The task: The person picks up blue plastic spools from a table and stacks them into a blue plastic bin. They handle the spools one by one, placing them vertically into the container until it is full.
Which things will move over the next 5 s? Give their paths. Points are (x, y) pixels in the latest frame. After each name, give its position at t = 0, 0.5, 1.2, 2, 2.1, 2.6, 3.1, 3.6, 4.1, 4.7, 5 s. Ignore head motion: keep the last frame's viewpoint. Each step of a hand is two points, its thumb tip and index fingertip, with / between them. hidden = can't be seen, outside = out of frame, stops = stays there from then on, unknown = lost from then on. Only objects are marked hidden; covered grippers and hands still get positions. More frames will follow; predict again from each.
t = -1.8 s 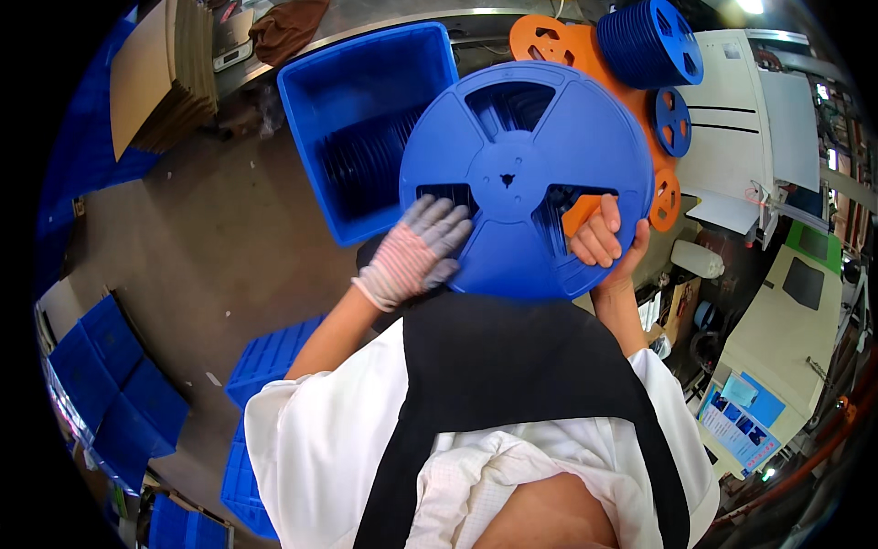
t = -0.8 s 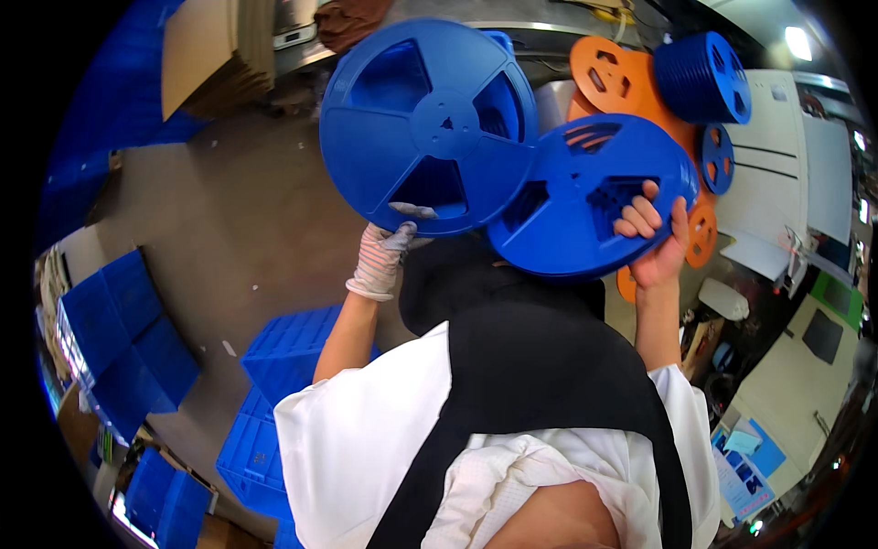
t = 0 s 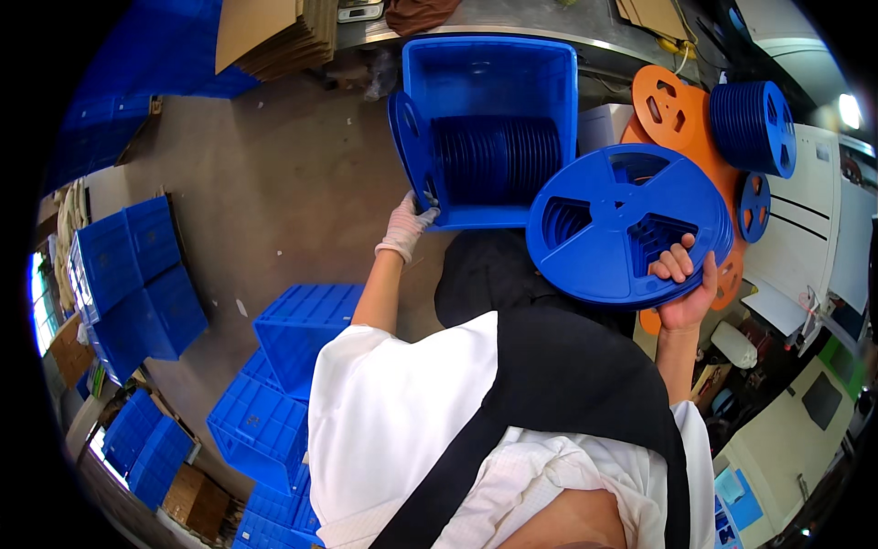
stack of blue plastic spools: (630, 224) (636, 232) (634, 222) (644, 232) (648, 228) (647, 222) (666, 216) (674, 208) (686, 212) (691, 206) (674, 216)
blue plastic spool: (414, 154) (428, 154) (436, 155) (436, 155) (436, 155) hidden hidden hidden hidden hidden hidden
blue plastic spool: (624, 217) (631, 225) (630, 217) (642, 224) (644, 218) (503, 150) (475, 142) (417, 123) (552, 173) (534, 157) (512, 153)
left hand: (435, 211)/(430, 196) (443, 202)/(433, 191) (470, 175)/(450, 155) (531, 184)/(519, 157) (569, 205)/(553, 170) (500, 178)/(544, 174) (440, 170)/(499, 162) (394, 153)/(455, 125) (560, 204)/(547, 155) (523, 179)/(566, 174) (487, 167)/(538, 163)
right hand: (711, 252)/(689, 238) (712, 264)/(691, 248) (724, 293)/(699, 290) (728, 308)/(703, 305) (730, 302)/(704, 296) (706, 260)/(677, 244) (753, 293)/(727, 282) (760, 307)/(738, 299) (764, 301)/(732, 279) (707, 234)/(696, 226) (637, 232)/(650, 229)

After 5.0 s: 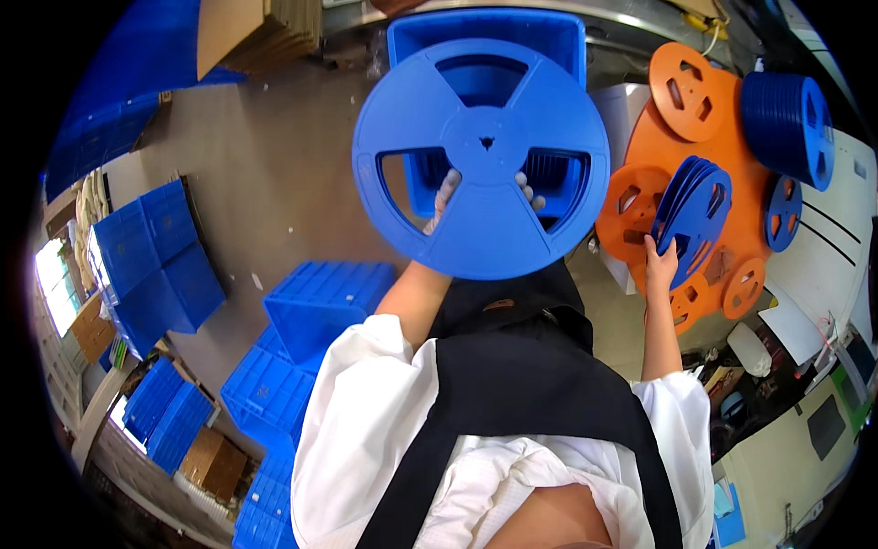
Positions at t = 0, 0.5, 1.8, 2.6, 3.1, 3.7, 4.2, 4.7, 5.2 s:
stack of blue plastic spools: (691, 220) (664, 230) stops
blue plastic spool: (483, 154) (439, 169) (556, 139) (556, 139) (556, 139) hidden hidden hidden hidden
blue plastic spool: hidden (671, 237) (665, 239) (666, 238) (691, 189) (566, 148) (620, 128) (458, 136) (454, 134)
left hand: (451, 173)/(512, 167) (426, 184)/(460, 177) (526, 181)/(527, 176) (450, 206)/(447, 199) (457, 173)/(459, 164) (579, 211)/(564, 135) (435, 137)/(403, 102) (419, 170)/(509, 150) (425, 147)/(488, 131)
right hand: (646, 235)/(663, 231) (614, 251)/(643, 245) (507, 229)/(512, 207) (618, 266)/(632, 256) (746, 272)/(736, 255) (688, 237)/(670, 224) (716, 244)/(704, 228) (588, 300)/(611, 205) (600, 187)/(597, 175)

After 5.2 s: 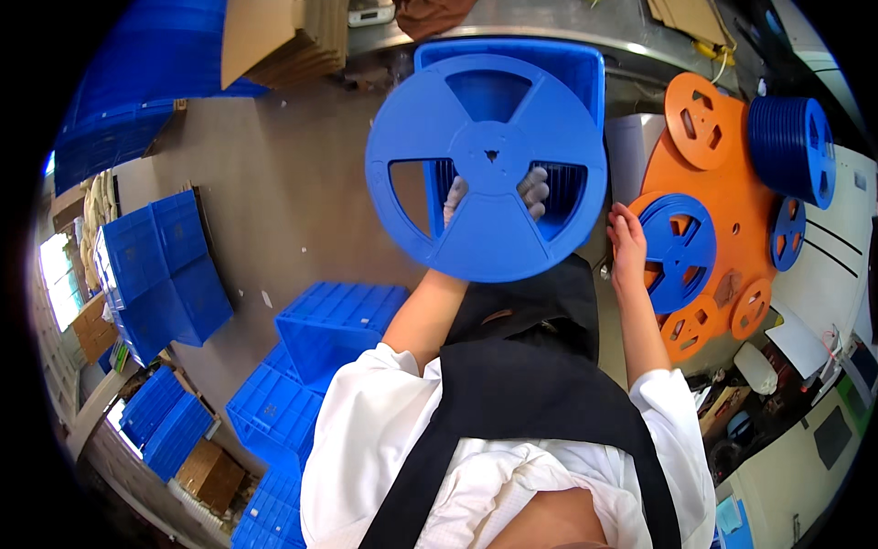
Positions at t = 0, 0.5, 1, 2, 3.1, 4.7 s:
stack of blue plastic spools: (672, 253) (672, 253) (672, 253) (672, 253) (672, 253) (564, 220)
blue plastic spool: (487, 163) (476, 152) (572, 170) (579, 167) (579, 167) hidden
blue plastic spool: (676, 255) (676, 255) (676, 255) (676, 255) (676, 255) (559, 214)
left hand: (466, 175)/(524, 163) (482, 152)/(503, 148) (571, 160)/(568, 161) (469, 172)/(450, 155) (470, 268)/(456, 248) (594, 271)/(593, 201)
right hand: (620, 216)/(616, 204) (554, 172)/(578, 157) (528, 214)/(546, 194) (550, 178)/(567, 155) (615, 291)/(643, 278) (692, 275)/(661, 272)

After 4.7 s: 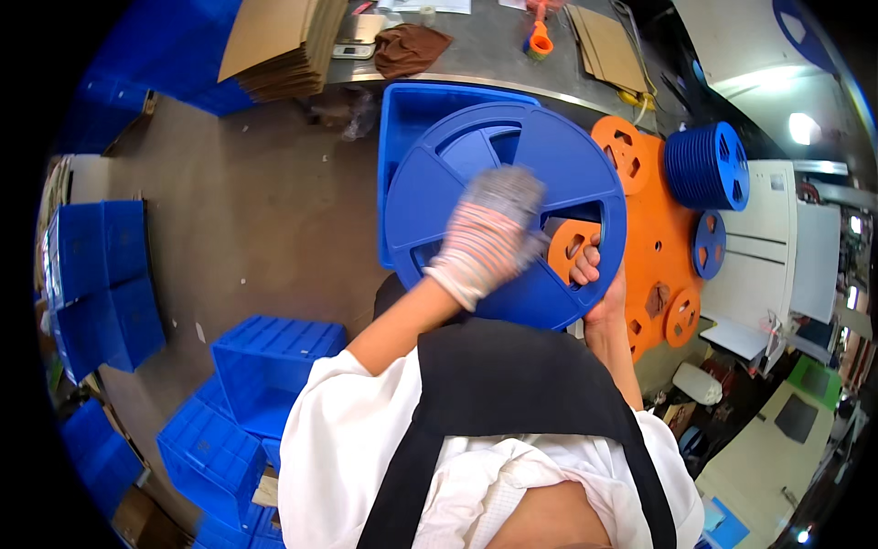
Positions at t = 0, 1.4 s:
stack of blue plastic spools: (508, 220) (605, 189)
blue plastic spool: (503, 214) (360, 162)
left hand: (539, 240)/(535, 183) (327, 191)/(396, 153)
right hand: (620, 239)/(594, 239) (703, 266)/(681, 233)

